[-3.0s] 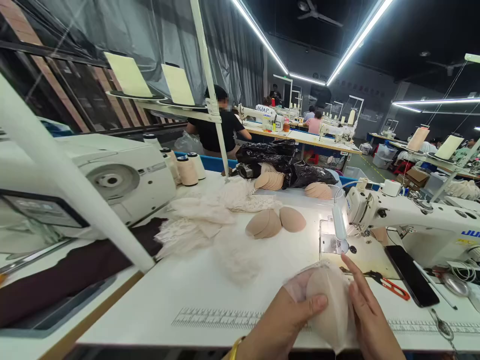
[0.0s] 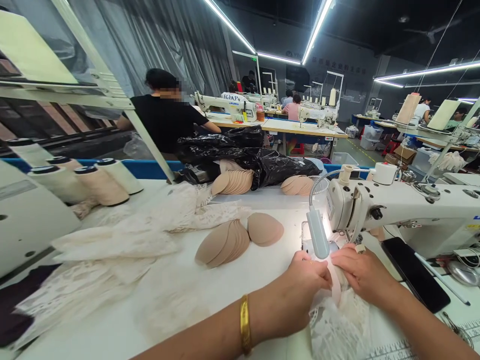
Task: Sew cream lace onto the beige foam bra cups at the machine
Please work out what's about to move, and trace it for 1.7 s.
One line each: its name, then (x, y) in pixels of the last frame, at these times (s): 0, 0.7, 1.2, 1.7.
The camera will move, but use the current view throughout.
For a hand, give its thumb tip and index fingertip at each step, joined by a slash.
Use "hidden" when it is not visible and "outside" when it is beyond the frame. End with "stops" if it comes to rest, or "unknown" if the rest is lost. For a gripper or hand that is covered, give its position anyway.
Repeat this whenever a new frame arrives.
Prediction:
beige foam bra cup with cream lace: (337, 305) (329, 289) (328, 274) (328, 276)
left hand: (309, 306)/(328, 313) (309, 282)/(314, 287) (312, 264)/(310, 269) (310, 267)/(310, 275)
right hand: (344, 264)/(330, 268) (347, 267)/(342, 282) (356, 254)/(341, 253) (354, 253)/(343, 254)

